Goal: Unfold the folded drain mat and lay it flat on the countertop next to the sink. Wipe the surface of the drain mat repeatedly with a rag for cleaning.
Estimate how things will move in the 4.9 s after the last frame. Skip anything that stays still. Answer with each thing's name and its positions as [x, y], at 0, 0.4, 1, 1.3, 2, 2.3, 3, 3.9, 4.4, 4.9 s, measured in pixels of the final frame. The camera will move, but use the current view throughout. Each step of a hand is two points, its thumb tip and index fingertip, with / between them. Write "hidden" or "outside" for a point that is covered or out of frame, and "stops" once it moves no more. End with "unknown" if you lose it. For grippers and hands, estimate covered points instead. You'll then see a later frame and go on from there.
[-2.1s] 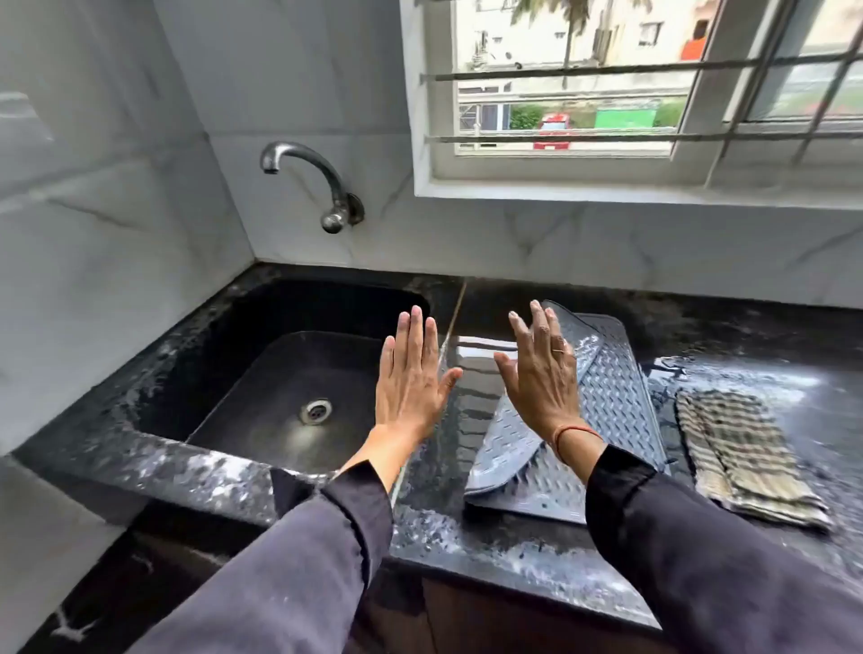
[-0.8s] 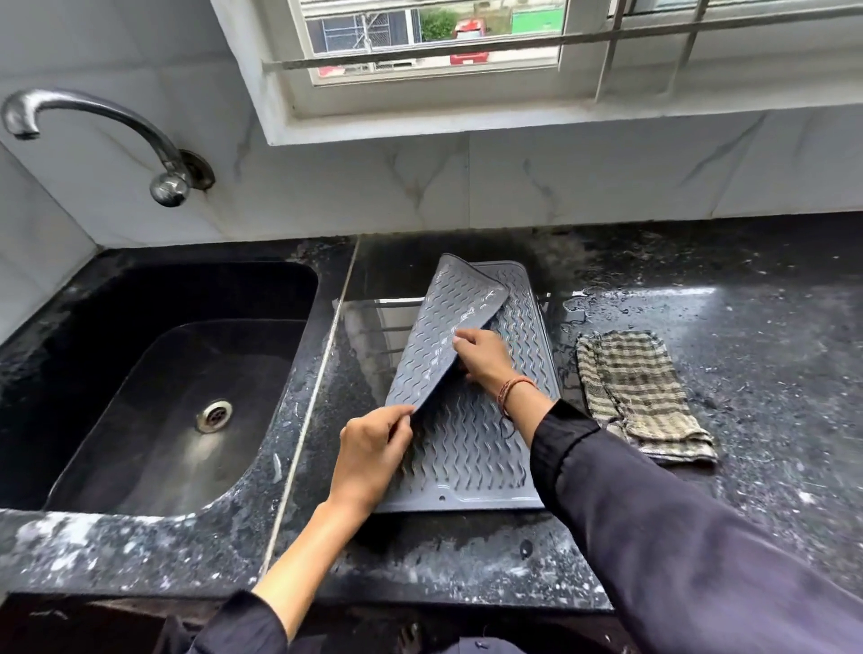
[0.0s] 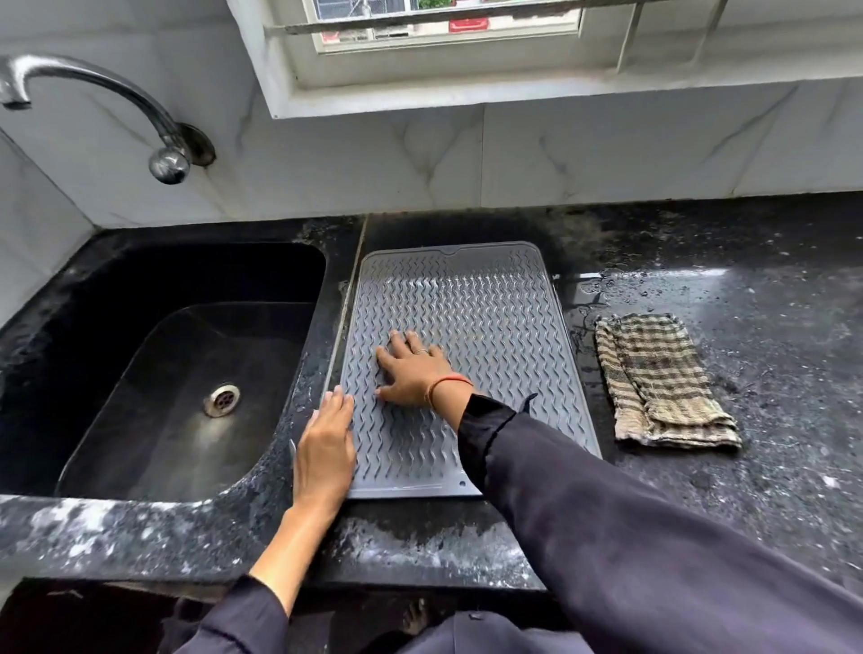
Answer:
beige and black checkered rag: [659, 380] [659, 380] [650, 372] [583, 321] [460, 271] [398, 277] [435, 270] [481, 270] [505, 269] [519, 266]
left hand: [340, 430]/[348, 396] [356, 398]/[362, 371] [383, 382]/[393, 356] [376, 342]/[383, 323] [377, 304]/[373, 290] [374, 301]/[369, 287] [372, 310]/[371, 284] [372, 309]/[370, 279] [372, 311]/[372, 288] [371, 309]/[371, 287]
right hand: [375, 388]/[379, 344] [538, 344]/[540, 317] [613, 349]/[622, 325] [563, 284]/[566, 268] [449, 258]/[442, 250] [384, 266]/[370, 262] [416, 265]/[421, 263] [472, 257]/[473, 252] [496, 256]/[495, 251] [505, 254]/[511, 253]

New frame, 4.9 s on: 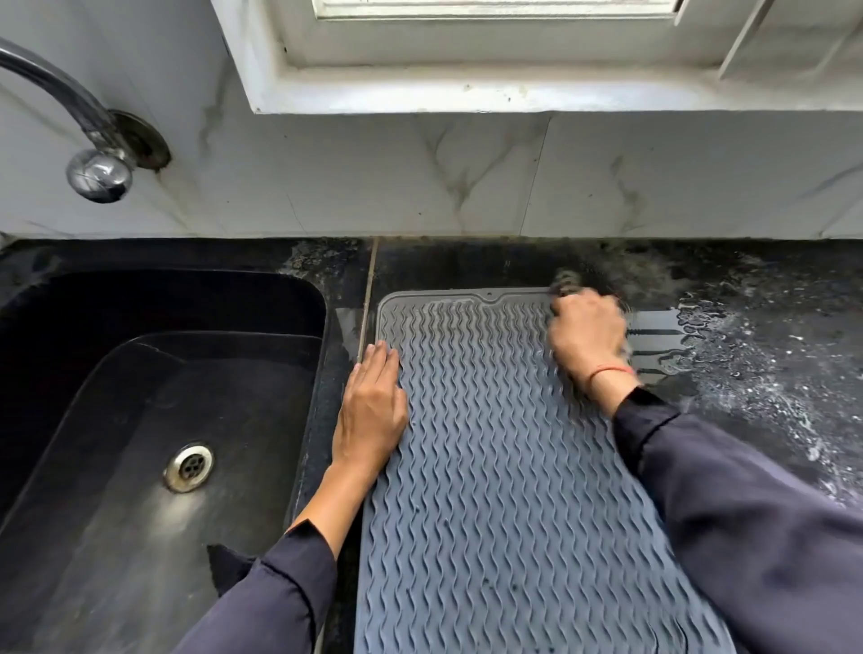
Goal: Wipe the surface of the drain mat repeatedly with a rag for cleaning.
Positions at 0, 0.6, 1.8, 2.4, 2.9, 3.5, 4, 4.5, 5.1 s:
beige and black checkered rag: [584, 332] [500, 357] [578, 359] [524, 360] [491, 365] [398, 394] [406, 404] [440, 404] [545, 385]
left hand: [392, 386]/[389, 350] [393, 385]/[390, 347] [392, 382]/[389, 345] [394, 384]/[390, 348] [389, 406]/[379, 377] [390, 420]/[373, 381] [386, 418]/[378, 383] stops
right hand: [564, 313]/[567, 307] [478, 338]/[474, 331] [566, 332]/[559, 319] [500, 340]/[499, 335] [466, 346]/[463, 342] [369, 382]/[365, 380] [382, 396]/[376, 397] [423, 386]/[414, 382] [530, 363]/[510, 348]

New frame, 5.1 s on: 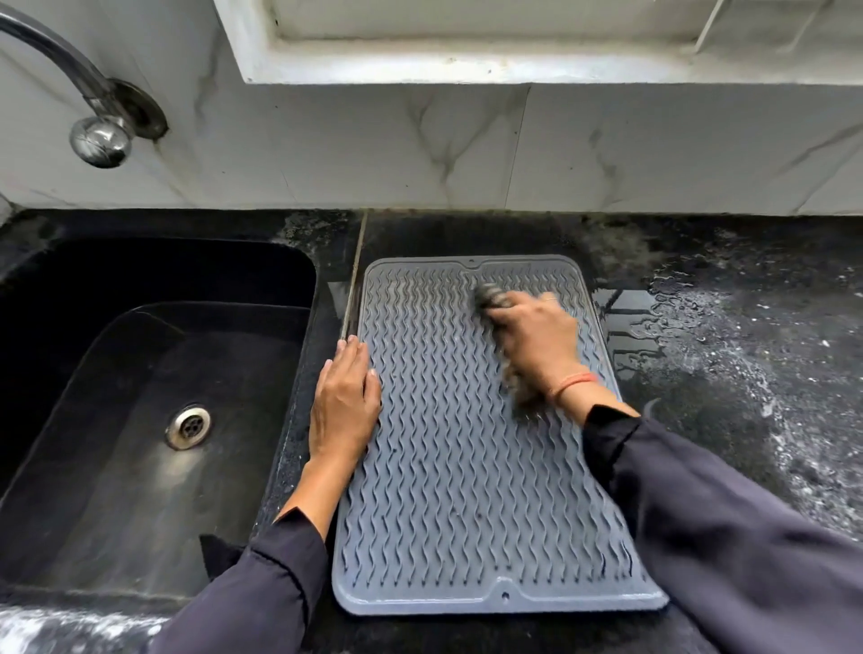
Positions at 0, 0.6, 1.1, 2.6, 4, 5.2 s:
beige and black checkered rag: [519, 345] [593, 332] [585, 340] [489, 361] [503, 359] [477, 383]
left hand: [369, 369]/[362, 338] [369, 368]/[359, 337] [370, 367]/[360, 336] [368, 368]/[359, 339] [370, 396]/[356, 362] [366, 394]/[357, 362]
right hand: [505, 324]/[487, 312] [580, 307]/[574, 298] [568, 317]/[569, 312] [464, 335]/[465, 330] [491, 333]/[485, 324] [454, 364]/[445, 357]

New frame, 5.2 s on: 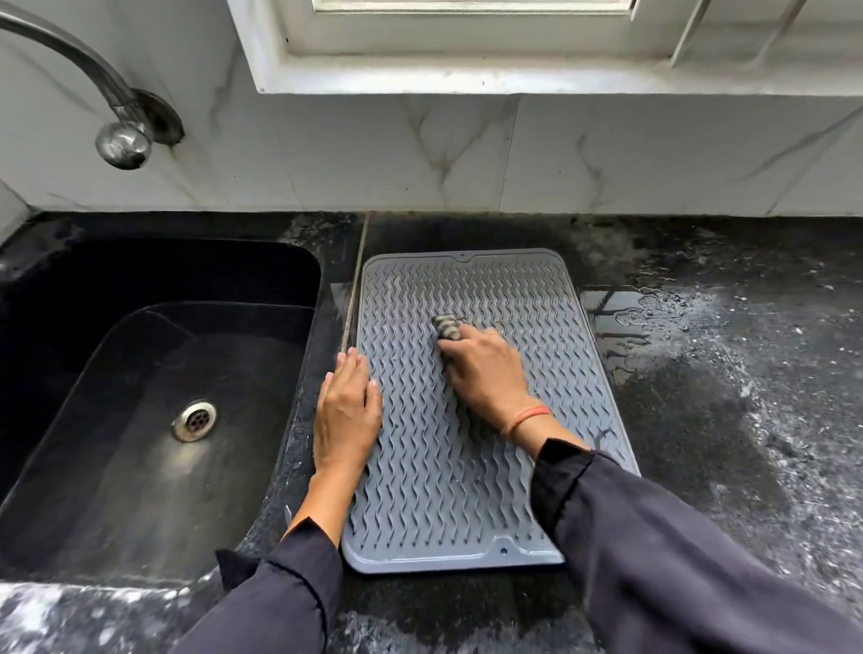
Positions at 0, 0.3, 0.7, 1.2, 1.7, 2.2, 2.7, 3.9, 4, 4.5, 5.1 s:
beige and black checkered rag: [473, 369] [563, 346] [595, 344] [593, 347] [580, 359] [546, 362] [526, 363] [377, 384] [376, 386] [398, 395] [523, 377]
left hand: [369, 381]/[360, 351] [370, 381]/[361, 347] [369, 380]/[363, 348] [370, 379]/[364, 348] [369, 379]/[363, 349] [367, 378]/[363, 350] [367, 382]/[366, 350] [374, 415]/[362, 377] [373, 411]/[360, 373] [373, 399]/[363, 363] [371, 399]/[363, 361]
right hand: [452, 351]/[443, 345] [546, 322]/[543, 313] [590, 320]/[578, 310] [583, 323]/[578, 313] [562, 336]/[560, 325] [531, 336]/[529, 332] [516, 334]/[512, 328] [353, 366]/[351, 362] [354, 364]/[348, 366] [381, 365]/[368, 363] [511, 350]/[501, 334]

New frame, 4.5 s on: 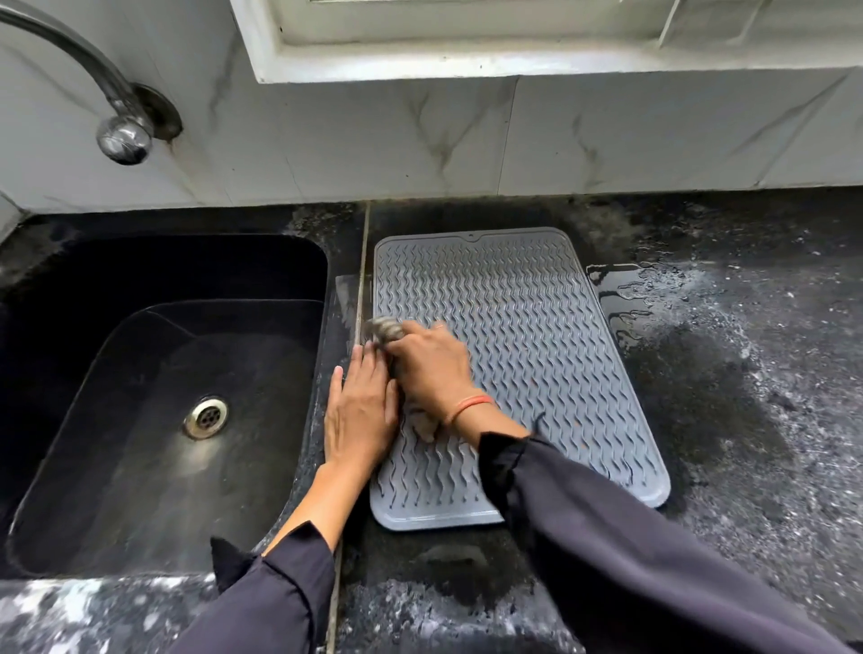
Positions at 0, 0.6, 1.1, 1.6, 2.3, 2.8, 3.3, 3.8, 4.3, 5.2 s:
beige and black checkered rag: [417, 375] [535, 350] [580, 345] [604, 344] [514, 369] [496, 373] [446, 386] [418, 390] [419, 388] [457, 388]
left hand: [394, 378]/[380, 346] [391, 380]/[379, 344] [389, 379]/[379, 344] [389, 379]/[381, 345] [388, 377]/[381, 344] [389, 379]/[381, 345] [389, 380]/[382, 347] [385, 379]/[377, 344] [386, 374]/[377, 342] [384, 405]/[372, 376]
right hand: [399, 346]/[385, 346] [523, 326]/[511, 311] [567, 317]/[558, 305] [599, 319]/[585, 305] [493, 351]/[486, 348] [475, 356]/[469, 354] [428, 369]/[420, 372] [396, 372]/[387, 375] [393, 370]/[386, 370] [432, 365]/[432, 364]

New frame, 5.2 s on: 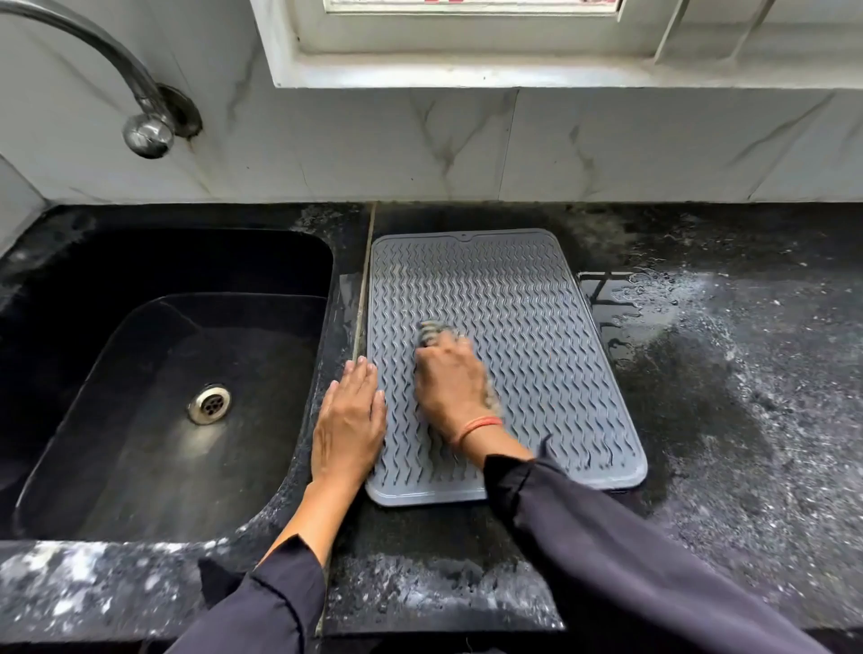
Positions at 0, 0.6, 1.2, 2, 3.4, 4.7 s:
beige and black checkered rag: [452, 378] [448, 391] [523, 379] [539, 381] [542, 376] [377, 417]
left hand: [381, 390]/[371, 364] [376, 394]/[371, 360] [373, 393]/[370, 359] [373, 393]/[371, 360] [372, 391]/[370, 360] [360, 423]/[344, 388]
right hand: [429, 354]/[428, 355] [430, 374]/[419, 369] [505, 355]/[487, 340] [515, 358]/[512, 355] [530, 344]/[523, 335] [353, 403]/[344, 406]

